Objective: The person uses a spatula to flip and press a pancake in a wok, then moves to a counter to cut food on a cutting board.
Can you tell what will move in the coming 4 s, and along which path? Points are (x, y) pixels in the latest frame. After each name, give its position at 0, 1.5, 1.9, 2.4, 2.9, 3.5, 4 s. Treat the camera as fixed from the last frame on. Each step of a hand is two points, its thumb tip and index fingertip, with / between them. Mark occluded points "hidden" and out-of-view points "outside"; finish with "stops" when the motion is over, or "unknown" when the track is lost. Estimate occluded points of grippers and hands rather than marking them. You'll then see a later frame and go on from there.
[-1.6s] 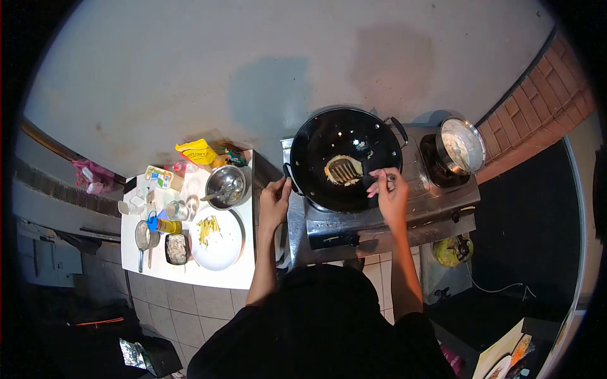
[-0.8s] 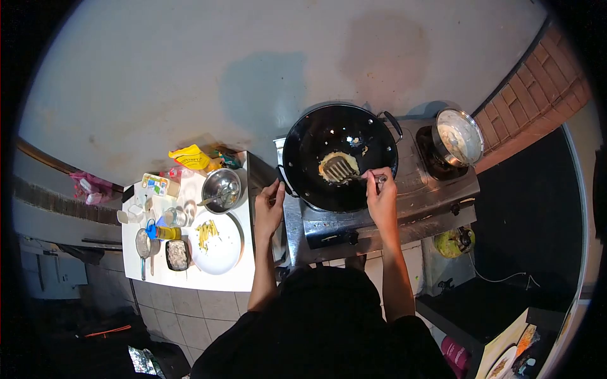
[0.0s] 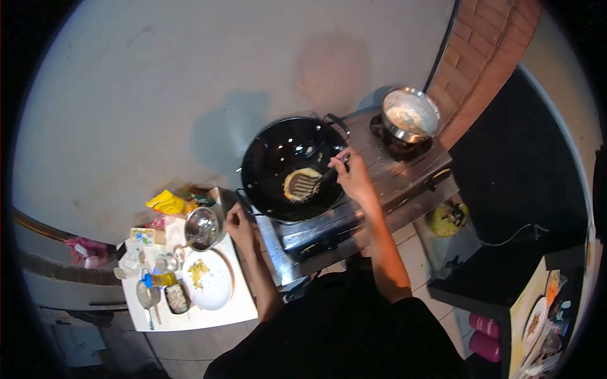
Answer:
slotted metal spatula: (322, 177) (320, 175) (316, 168) (311, 161) (328, 162) (316, 169) (313, 171)
right hand: (333, 158)/(337, 158) (336, 155)/(337, 158) (331, 153)/(331, 155) (324, 158)/(324, 156) (342, 154)/(344, 152) (323, 160)/(330, 160) (318, 162)/(327, 161)

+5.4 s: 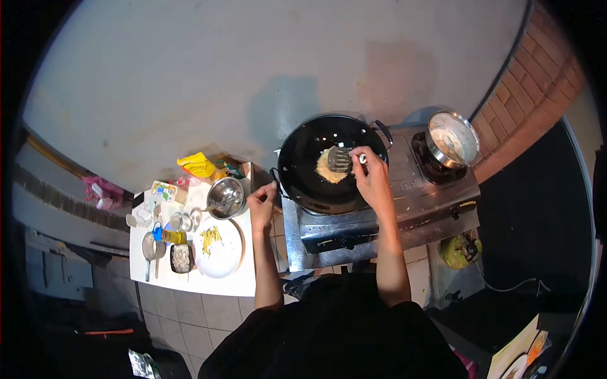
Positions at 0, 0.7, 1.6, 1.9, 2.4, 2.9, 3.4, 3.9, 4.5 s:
slotted metal spatula: (348, 159) (351, 164) (375, 173) (382, 185) (391, 196) (383, 161) (384, 160) (363, 136) (383, 156)
left hand: (275, 181)/(279, 184) (275, 192)/(277, 189) (266, 197)/(267, 193) (274, 187)/(277, 184) (274, 185)/(277, 188) (275, 183)/(279, 183) (276, 184)/(279, 182) (277, 181)/(279, 181) (277, 181)/(280, 188)
right hand: (354, 157)/(355, 154) (361, 144)/(365, 147) (405, 196)/(397, 186) (421, 215)/(413, 201) (425, 219)/(426, 208) (410, 175)/(417, 170) (419, 167)/(416, 156) (392, 143)/(390, 129) (418, 164)/(411, 148)

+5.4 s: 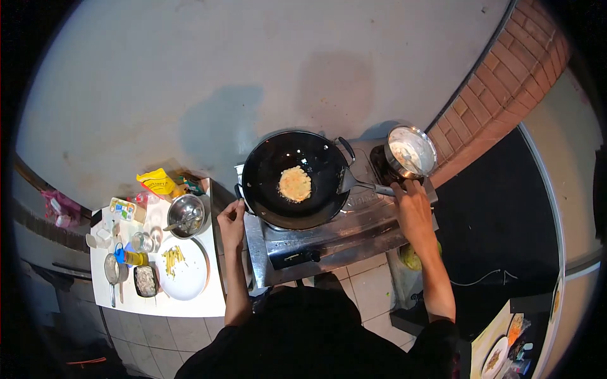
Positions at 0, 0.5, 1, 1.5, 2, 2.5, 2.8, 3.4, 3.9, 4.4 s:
slotted metal spatula: (365, 185) (363, 179) (363, 184) (365, 184) (405, 185) (351, 195) (352, 190) (359, 181) stops
left hand: (242, 199)/(245, 200) (242, 199)/(244, 199) (242, 199)/(245, 200) (241, 199)/(244, 198) (234, 199)/(239, 205) (230, 205)/(229, 204) (238, 207)/(229, 204) (349, 276)/(345, 278) (414, 353)/(410, 350) outside
right hand: (400, 197)/(397, 184) (396, 195)/(395, 178) (396, 193)/(393, 177) (399, 192)/(397, 175) (434, 204)/(437, 197) (384, 201)/(385, 192) (384, 203)/(387, 188) (413, 292)/(418, 283) (432, 377)/(434, 372) outside

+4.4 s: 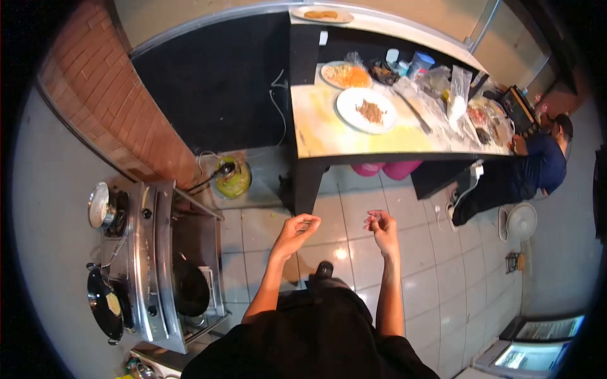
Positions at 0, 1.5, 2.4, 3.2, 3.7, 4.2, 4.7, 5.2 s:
small thin strip of food: hidden hidden hidden (363, 95) (384, 97) (405, 105) stops
left hand: (316, 220)/(317, 216) (349, 102)/(346, 98) (361, 107)/(358, 103) (361, 96)/(361, 93) (383, 98)/(382, 92) (403, 105)/(403, 102) stops
right hand: (370, 214)/(368, 210) (388, 111)/(390, 113) (415, 119)/(418, 118) (414, 120)/(417, 120) stops

